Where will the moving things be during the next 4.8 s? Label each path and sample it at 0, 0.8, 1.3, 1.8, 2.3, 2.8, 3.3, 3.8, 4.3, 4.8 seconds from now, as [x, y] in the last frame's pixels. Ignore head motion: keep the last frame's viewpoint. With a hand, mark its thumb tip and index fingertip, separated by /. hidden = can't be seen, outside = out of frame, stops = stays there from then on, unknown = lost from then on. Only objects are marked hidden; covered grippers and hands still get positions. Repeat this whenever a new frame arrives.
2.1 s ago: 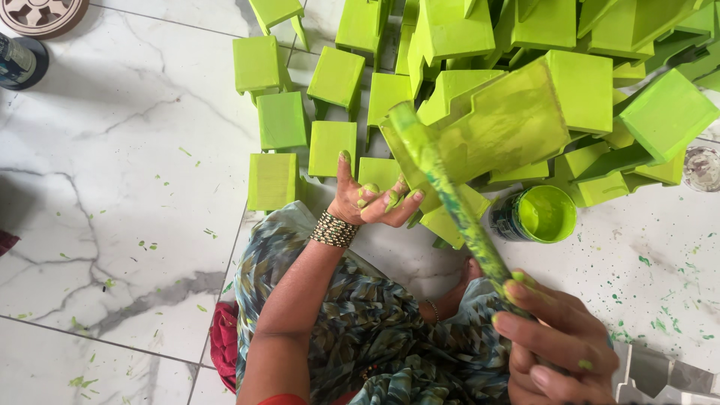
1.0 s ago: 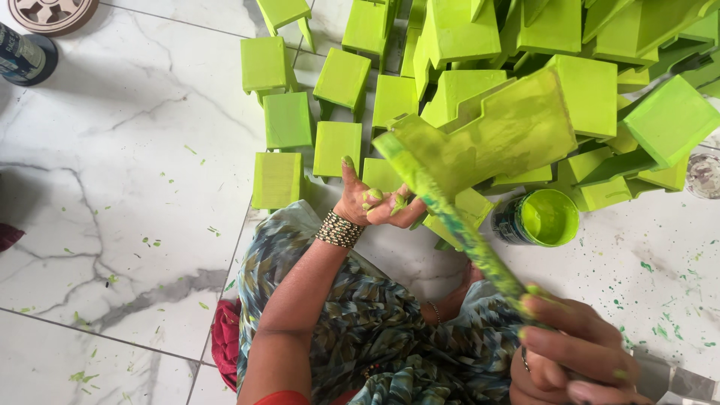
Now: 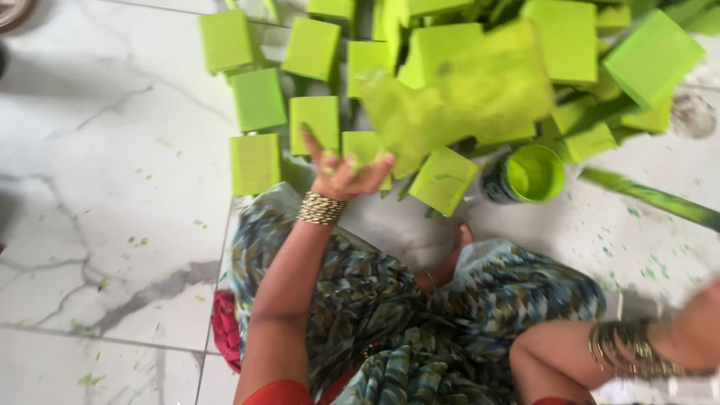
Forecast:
large green painted notched holder: [461, 99] [436, 80] [471, 104] [460, 94] [456, 91] [455, 96] [453, 93] [454, 92] [454, 88] [446, 83]
paint-covered paintbrush: [664, 200] [652, 161] [585, 154] [503, 145] [487, 169] [496, 160] [520, 158] [542, 169] [464, 193] [463, 227]
left hand: [389, 149]/[395, 154] [387, 146]/[389, 150] [408, 166]/[423, 164] [402, 162]/[415, 159] [402, 160]/[411, 158] [403, 162]/[410, 156] [401, 160]/[406, 154] [402, 164]/[406, 155] [403, 161]/[408, 155] [406, 158]/[406, 153]
right hand: [702, 227]/[716, 222] [651, 171]/[661, 168] unknown

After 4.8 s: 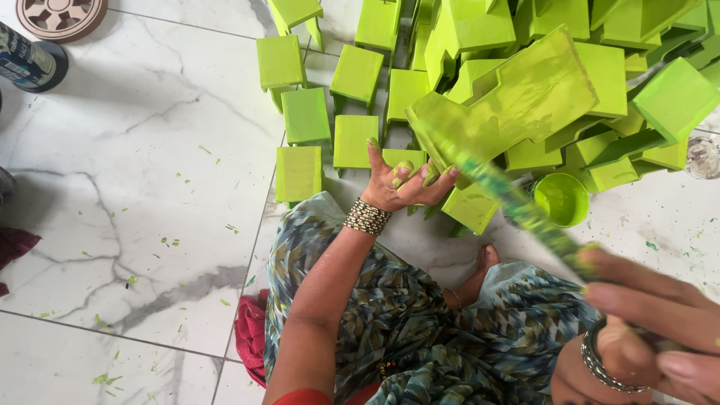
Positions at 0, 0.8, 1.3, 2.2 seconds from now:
paint-covered paintbrush: [540, 227] [524, 216] [660, 148] [630, 162]
left hand: [457, 174]/[464, 168] [453, 173]/[461, 171] [434, 156]/[454, 165] [434, 156]/[448, 163]
right hand: [641, 361]/[592, 269] [609, 310]/[577, 252] [695, 258]/[697, 229] [660, 250]/[672, 238]

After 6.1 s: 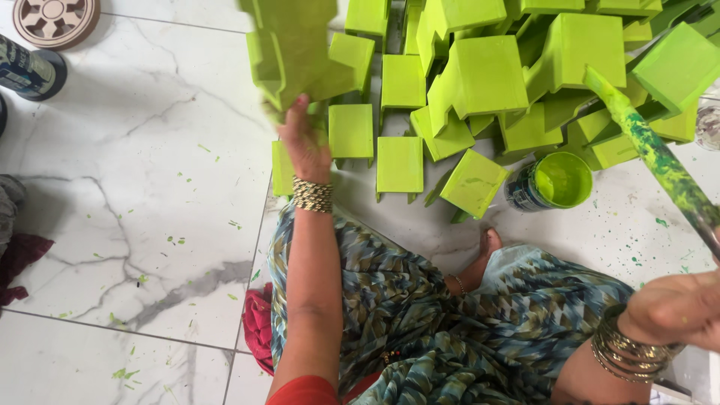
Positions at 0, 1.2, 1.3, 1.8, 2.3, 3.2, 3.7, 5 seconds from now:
large green painted notched holder: [295, 47] [321, 42] [321, 43] [353, 55] [408, 64] [450, 124] [451, 173] [491, 210]
paint-covered paintbrush: [664, 163] [628, 211] [601, 223] [484, 182] [475, 174] [467, 174] stops
left hand: [303, 94]/[266, 77] [326, 83]/[283, 56] [325, 86]/[282, 60] [343, 96]/[328, 61] [390, 110]/[369, 65] [403, 159]/[412, 81] [409, 192]/[429, 95] [397, 168]/[404, 62]
right hand: [719, 290]/[703, 256] [719, 262]/outside [694, 281]/[717, 267] [550, 151]/[557, 153] [526, 127]/[555, 118] [486, 235]/[647, 139] [466, 274]/[606, 155] [501, 263]/[588, 183]

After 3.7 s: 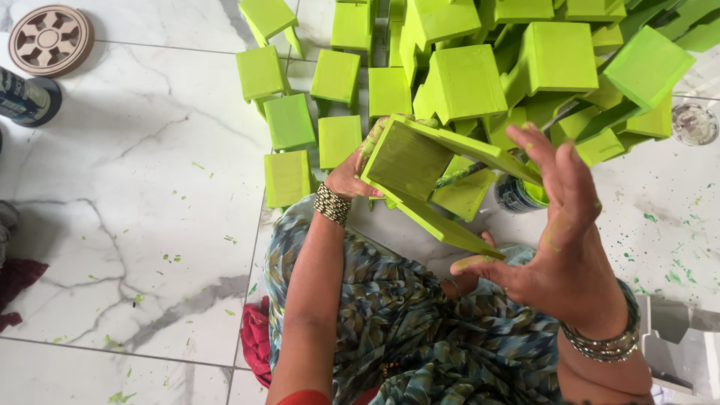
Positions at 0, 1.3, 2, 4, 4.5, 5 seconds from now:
large green painted notched holder: [439, 178] [483, 208] outside [629, 173] stops
left hand: [396, 197]/[410, 103] [381, 173]/[384, 72] [330, 100]/[333, 68] [286, 96]/[337, 61] [254, 108]/[303, 72] [175, 142]/[232, 96]
right hand: [452, 272]/[567, 146] [489, 262]/[561, 177] outside unknown

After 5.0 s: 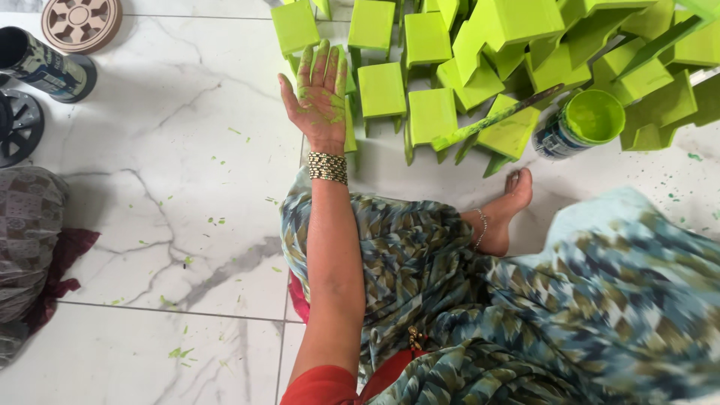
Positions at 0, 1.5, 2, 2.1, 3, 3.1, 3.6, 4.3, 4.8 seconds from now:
paint-covered paintbrush: [498, 117] [498, 117] [498, 117] [498, 117] [498, 117] [498, 117] [498, 117] [624, 82] [707, 104]
white unpainted notched holder: hidden [542, 75] [564, 89] [538, 118] [413, 107] [416, 111] [416, 117] [434, 106] [472, 118]
left hand: [261, 51]/[307, 10] [487, 99]/[497, 75] [485, 123]/[480, 96] [503, 160]/[495, 124] [389, 133]/[398, 109] [390, 135]/[377, 112] [357, 118]/[366, 99] [401, 113]/[425, 92] [455, 121]/[472, 99]

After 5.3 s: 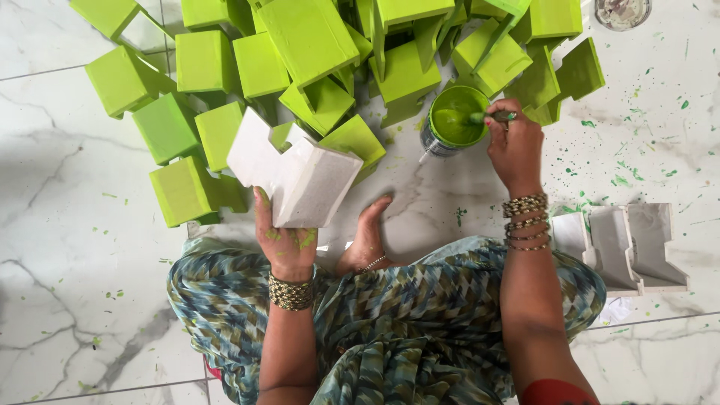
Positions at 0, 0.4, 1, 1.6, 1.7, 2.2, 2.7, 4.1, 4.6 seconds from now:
paint-covered paintbrush: [484, 118] [482, 115] [452, 143] [450, 148] [450, 148] [450, 148] [450, 148] [450, 148] [483, 113]
white unpainted notched holder: [292, 171] [301, 165] [294, 167] [289, 156] [287, 157] [282, 156] [276, 159] [310, 155] [309, 149]
left hand: [254, 194]/[276, 169] [268, 189]/[293, 169] [267, 194]/[293, 174] [274, 206]/[295, 188] [273, 208]/[293, 191] [270, 207]/[286, 189] [260, 209]/[283, 194] [294, 191]/[316, 174] [304, 188]/[320, 170]
right hand: [480, 113]/[483, 110] [480, 120]/[479, 115] [453, 173]/[447, 130] outside outside outside outside [450, 176]/[468, 128] [475, 115]/[483, 112]

